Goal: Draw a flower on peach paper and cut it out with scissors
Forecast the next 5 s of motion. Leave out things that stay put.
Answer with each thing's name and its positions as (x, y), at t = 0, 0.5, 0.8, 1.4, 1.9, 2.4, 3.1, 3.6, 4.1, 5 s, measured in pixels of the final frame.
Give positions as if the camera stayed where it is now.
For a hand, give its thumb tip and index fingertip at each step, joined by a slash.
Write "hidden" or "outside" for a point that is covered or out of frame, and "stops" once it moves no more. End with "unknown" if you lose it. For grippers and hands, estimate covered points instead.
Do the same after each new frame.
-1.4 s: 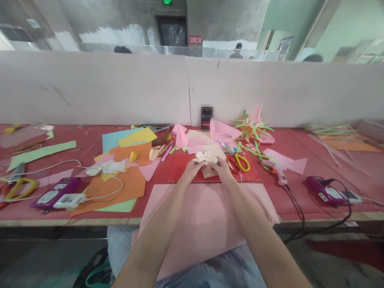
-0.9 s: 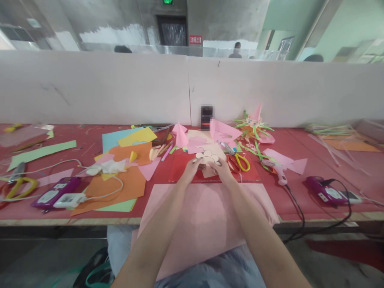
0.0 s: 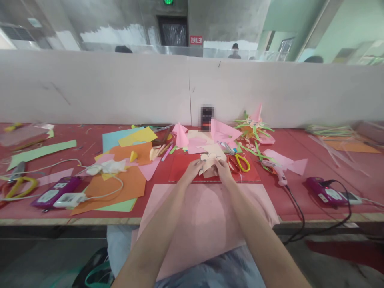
peach paper flower cutout: (208, 163) (208, 163) (211, 159) (213, 158) (213, 158) (213, 157) (213, 158) (215, 158) (215, 158) (209, 156)
left hand: (205, 162)/(204, 166) (206, 162)/(206, 165) (210, 167)/(209, 168) (211, 168)/(209, 171) (211, 168)/(210, 169) (208, 162)/(211, 172) (210, 165)/(210, 171) (210, 165)/(209, 169) (207, 162)/(206, 164) (206, 161)/(205, 166)

